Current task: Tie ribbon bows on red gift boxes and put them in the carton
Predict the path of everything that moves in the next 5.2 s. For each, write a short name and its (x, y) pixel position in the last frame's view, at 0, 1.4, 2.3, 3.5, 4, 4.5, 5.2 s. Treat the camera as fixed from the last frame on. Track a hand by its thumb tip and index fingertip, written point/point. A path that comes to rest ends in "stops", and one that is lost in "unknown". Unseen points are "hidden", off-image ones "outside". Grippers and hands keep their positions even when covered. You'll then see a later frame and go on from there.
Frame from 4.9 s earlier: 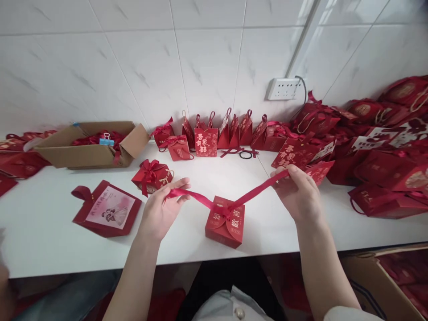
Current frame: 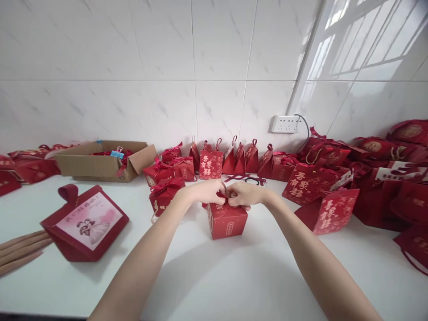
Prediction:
small red gift box: (227, 218) (228, 219) (228, 223) (231, 228) (228, 226) (230, 206) (227, 230)
right hand: (234, 204)/(235, 202) (234, 207)/(234, 204) (232, 212)/(234, 205) (235, 207)/(234, 211) (233, 208)/(230, 209) (232, 196)/(235, 196) (235, 200)/(233, 196)

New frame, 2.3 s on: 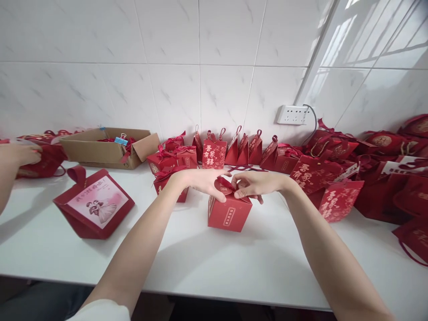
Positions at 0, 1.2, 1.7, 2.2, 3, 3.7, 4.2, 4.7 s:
small red gift box: (229, 210) (233, 213) (229, 212) (232, 193) (228, 215) (227, 217) (214, 213) (207, 214)
red satin ribbon: (227, 185) (230, 188) (229, 189) (232, 180) (229, 184) (228, 174) (230, 189) (228, 187)
left hand: (225, 200)/(231, 174) (227, 198)/(224, 198) (224, 197)/(219, 195) (232, 189)/(226, 188) (224, 192)/(221, 188) (228, 175)/(223, 174) (211, 147)/(209, 143) (192, 136)/(192, 121)
right hand: (234, 199)/(236, 193) (237, 194)/(236, 198) (234, 196)/(231, 196) (235, 184)/(237, 184) (237, 187)/(235, 184) (243, 188)/(242, 186) (241, 187)/(232, 185) (267, 133)/(260, 141)

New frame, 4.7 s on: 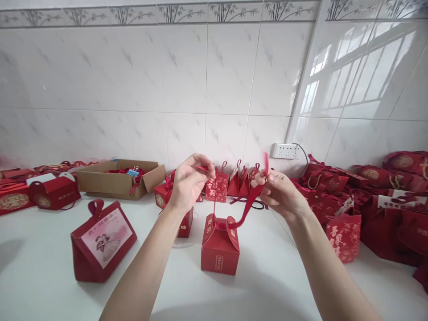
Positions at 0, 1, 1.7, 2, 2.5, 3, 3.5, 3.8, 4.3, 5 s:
red satin ribbon: (237, 221) (232, 186) (240, 178) (242, 178) (235, 191) (220, 180) (226, 195) (225, 192) (220, 195) (228, 234)
left hand: (207, 177)/(208, 166) (232, 177)/(231, 192) (236, 185)/(241, 190) (242, 186)/(234, 207) (246, 197)/(226, 215) (222, 170)/(226, 180) (216, 188)/(230, 195) (218, 184)/(231, 192) (202, 181)/(207, 188) (176, 229)/(177, 237)
right hand: (265, 176)/(260, 180) (238, 180)/(235, 184) (248, 172)/(253, 174) (245, 178)/(251, 177) (234, 182)/(237, 181) (234, 188)/(234, 187) (226, 196)/(229, 193) (230, 190)/(227, 188) (241, 188)/(242, 187) (294, 253)/(302, 246)

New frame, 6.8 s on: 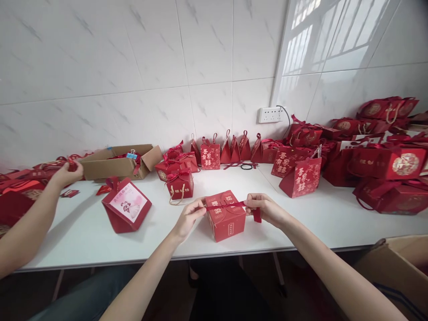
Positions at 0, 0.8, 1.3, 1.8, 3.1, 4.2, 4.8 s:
red satin ribbon: (226, 206) (219, 203) (218, 197) (218, 198) (222, 198) stops
left hand: (207, 207)/(199, 214) (207, 206)/(211, 200) (213, 194)/(215, 202) (209, 195)/(215, 201) (222, 195)/(223, 202) (221, 198)/(217, 198) (222, 198)/(217, 200)
right hand: (241, 201)/(249, 207) (218, 192)/(222, 198) (222, 196)/(222, 190) (222, 196)/(221, 197) (224, 194)/(225, 197) (230, 198)/(224, 203) (233, 196)/(229, 205)

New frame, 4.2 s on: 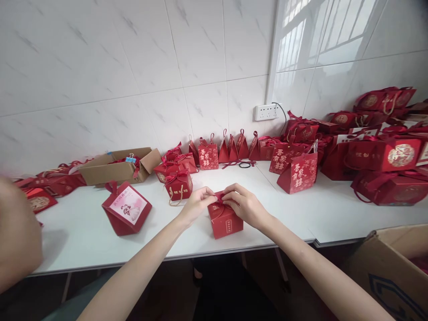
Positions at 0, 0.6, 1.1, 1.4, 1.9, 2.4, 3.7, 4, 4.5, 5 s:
red satin ribbon: (219, 198) (221, 200) (224, 202) (223, 203) (221, 201) (221, 201) (226, 198) (229, 197) (223, 195) (218, 202)
left hand: (217, 198)/(214, 198) (219, 199)/(214, 200) (212, 206)/(210, 208) (206, 211)/(206, 209) (214, 203)/(207, 216) (213, 205)/(206, 218) (220, 195)/(221, 196) (224, 201)/(229, 201) (220, 198)/(222, 192) (206, 189)/(205, 195)
right hand: (227, 198)/(221, 203) (229, 196)/(226, 204) (242, 194)/(238, 201) (243, 193)/(243, 196) (231, 198)/(247, 209) (230, 198)/(235, 204) (229, 186)/(234, 189) (213, 184)/(220, 180) (227, 193)/(238, 202) (226, 195)/(236, 203)

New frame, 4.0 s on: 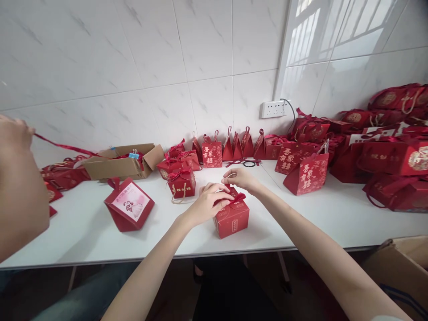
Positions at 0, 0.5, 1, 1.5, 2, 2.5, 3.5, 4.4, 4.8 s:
small red gift box: (231, 215) (231, 215) (227, 216) (227, 216) (227, 219) (231, 217) (237, 224) (241, 219) (243, 200)
red satin ribbon: (234, 197) (228, 195) (222, 202) (222, 202) (224, 205) (233, 201) (235, 212) (244, 211) (241, 173)
left hand: (228, 201)/(234, 202) (224, 198)/(226, 191) (211, 188)/(209, 194) (204, 197)/(199, 215) (209, 206)/(205, 219) (215, 211)/(213, 205) (216, 215)/(216, 226) (218, 253)/(205, 197) (229, 197)/(227, 184)
right hand: (218, 183)/(225, 179) (232, 193)/(244, 202) (231, 195)/(241, 203) (231, 195)/(244, 205) (239, 199)/(244, 210) (251, 203)/(243, 194) (240, 245)/(246, 193) (247, 244)/(255, 186) (250, 189)/(241, 186)

